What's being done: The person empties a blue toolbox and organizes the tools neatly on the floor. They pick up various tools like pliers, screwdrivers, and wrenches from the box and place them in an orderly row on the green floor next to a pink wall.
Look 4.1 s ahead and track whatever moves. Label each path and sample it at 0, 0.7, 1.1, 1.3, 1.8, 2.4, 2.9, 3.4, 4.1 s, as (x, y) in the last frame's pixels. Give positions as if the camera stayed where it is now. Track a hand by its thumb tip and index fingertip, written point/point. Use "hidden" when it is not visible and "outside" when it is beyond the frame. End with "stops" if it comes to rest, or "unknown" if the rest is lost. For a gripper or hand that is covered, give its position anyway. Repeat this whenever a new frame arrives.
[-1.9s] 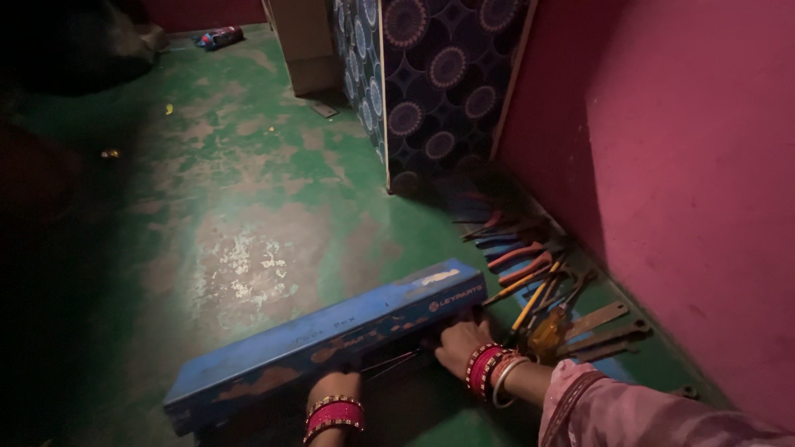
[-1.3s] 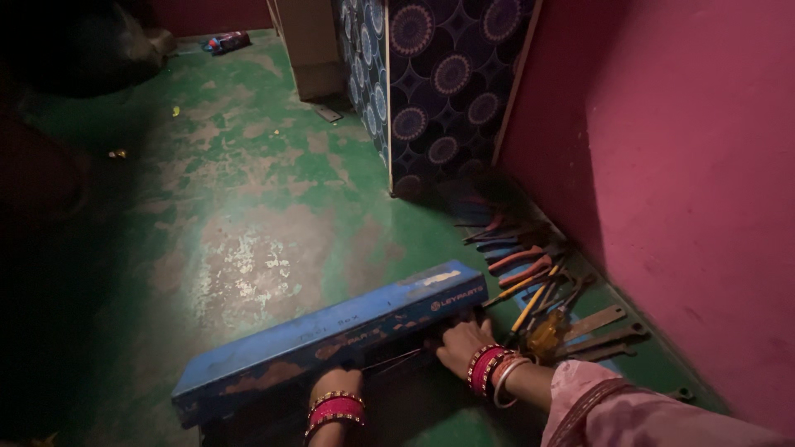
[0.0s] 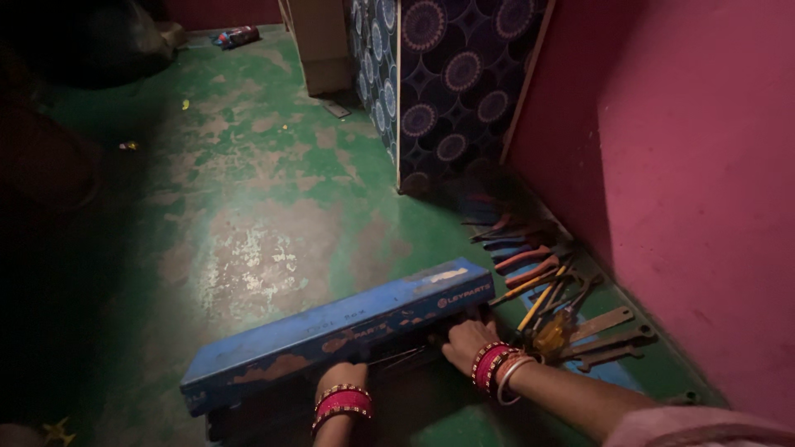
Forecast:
right hand: (447, 346)/(461, 352) (448, 343)/(460, 350) (459, 333)/(461, 338) (462, 332)/(464, 338) (462, 335)/(466, 341) (469, 332)/(477, 340) (465, 314)/(472, 316) (454, 344)/(465, 353) (438, 339)/(462, 363)

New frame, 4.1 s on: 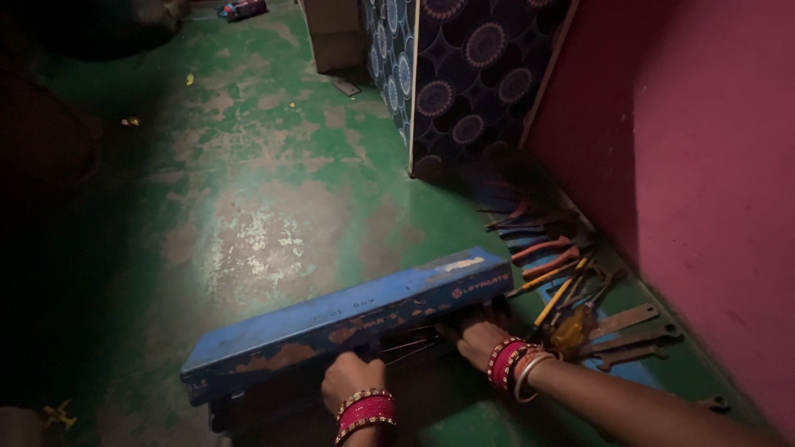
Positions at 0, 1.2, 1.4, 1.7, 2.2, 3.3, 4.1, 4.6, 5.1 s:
long dark metal wrench: (634, 339) (634, 339) (634, 339) (634, 339) (634, 339) (634, 339) (631, 330) (629, 324) (586, 337)
left hand: (371, 364)/(363, 375) (427, 361)/(374, 356) (488, 351)/(447, 339) (629, 379)/(609, 362) (571, 359)/(567, 353) (560, 361)/(560, 350) (574, 347)/(569, 336) (570, 339)/(564, 331) (532, 354)/(535, 349)
right hand: (451, 330)/(476, 356) (495, 365)/(473, 322) (541, 352)/(519, 316) (616, 337)/(598, 320) (641, 359)/(619, 337) (631, 333)/(630, 328) (648, 327)/(618, 319) (646, 328)/(618, 311) (614, 355)/(583, 315)

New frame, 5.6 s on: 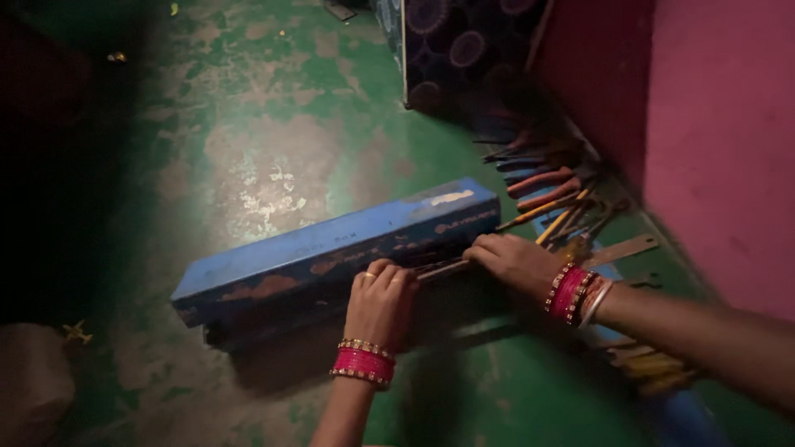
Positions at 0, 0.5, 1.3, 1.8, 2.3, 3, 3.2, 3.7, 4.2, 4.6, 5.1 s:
long dark metal wrench: (443, 269) (411, 265) (385, 272) (383, 273) (388, 255) hidden hidden hidden hidden hidden hidden
left hand: (415, 284)/(412, 279) (395, 269)/(397, 252) (373, 211)/(377, 184) (362, 198)/(369, 187) (368, 205)/(375, 185) (377, 266)/(389, 250) (389, 287)/(395, 268) (386, 285)/(375, 300) (385, 287)/(368, 303) (357, 301)/(348, 307) (332, 301)/(330, 309)
right hand: (490, 267)/(470, 255) (440, 280)/(420, 266) (449, 277)/(413, 259) (451, 278)/(413, 263) (440, 254)/(410, 244) (447, 255)/(446, 254) (441, 254)/(437, 258) (443, 257)/(444, 261) (462, 250)/(462, 249) (457, 253)/(451, 254) (449, 260)/(449, 264)

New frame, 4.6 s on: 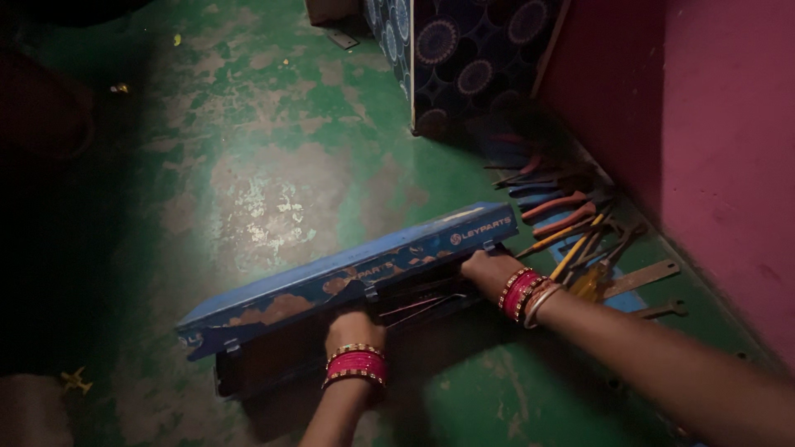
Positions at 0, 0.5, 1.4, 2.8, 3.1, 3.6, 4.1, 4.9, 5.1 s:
left hand: (377, 329)/(367, 335) (349, 328)/(347, 336) (348, 320)/(349, 328) (379, 324)/(373, 332) (378, 323)/(371, 329) (454, 324)/(433, 327) (559, 299)/(545, 306) (565, 301)/(557, 301) (575, 300)/(574, 294)
right hand: (477, 275)/(471, 276) (468, 281)/(467, 286) (467, 269)/(470, 271) (467, 293)/(472, 295) (468, 290)/(473, 292) (504, 311)/(464, 284) (603, 278)/(572, 246) (648, 293)/(613, 272) (651, 296)/(619, 276)

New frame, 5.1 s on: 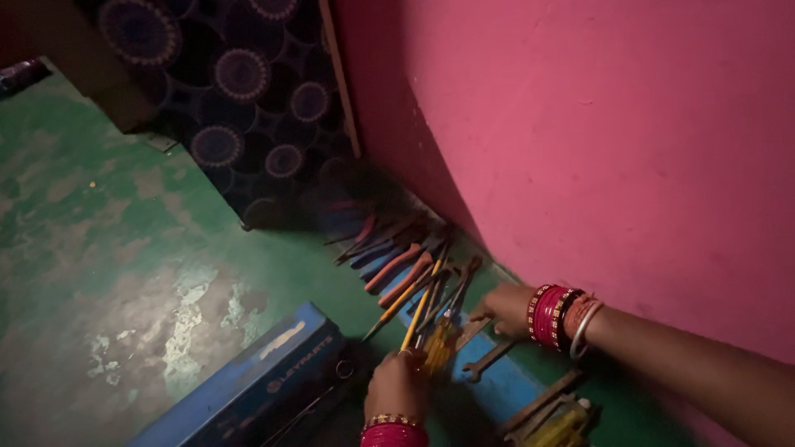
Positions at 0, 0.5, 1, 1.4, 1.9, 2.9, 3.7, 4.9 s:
blue toolbox with hinged lid: (236, 405) (236, 405) (236, 405) (236, 405) (236, 405) (236, 405) (204, 441) (234, 414)
rusty offset ring spanner: (543, 402) (543, 402) (543, 402) (517, 414) (485, 383) (288, 438) (258, 445) (283, 434)
left hand: (420, 367)/(421, 356) (406, 355)/(408, 351) (491, 404)/(487, 396) (479, 420)/(478, 418) (458, 406)/(459, 402) outside outside/(178, 420) (183, 409)/(174, 386)
right hand: (495, 330)/(467, 316) (487, 326)/(470, 322) (515, 368)/(510, 364) (535, 402)/(525, 395) (511, 367)/(504, 367) (343, 412)/(302, 411) (283, 423)/(270, 421) (317, 422)/(301, 417)

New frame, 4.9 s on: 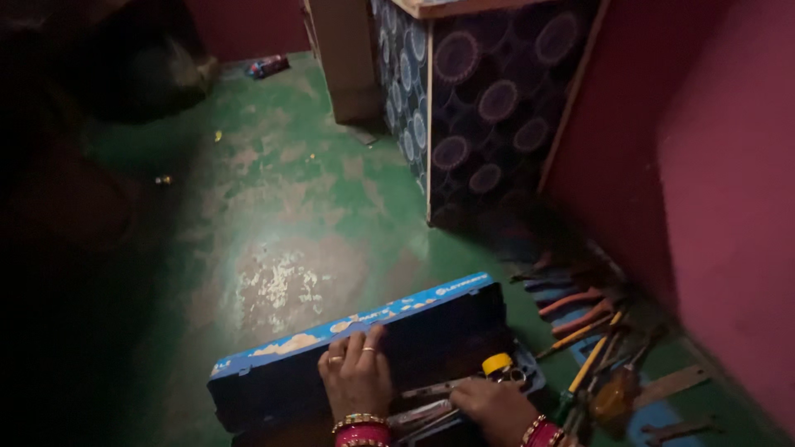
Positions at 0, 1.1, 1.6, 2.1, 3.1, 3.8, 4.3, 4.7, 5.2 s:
right hand: (473, 411)/(458, 401) (495, 369)/(500, 358) (477, 380)/(465, 377) (463, 381)/(450, 384) (435, 381)/(435, 382) (422, 398)/(427, 396) (439, 382)/(443, 382) (459, 363)/(460, 363) (449, 361)/(444, 356)

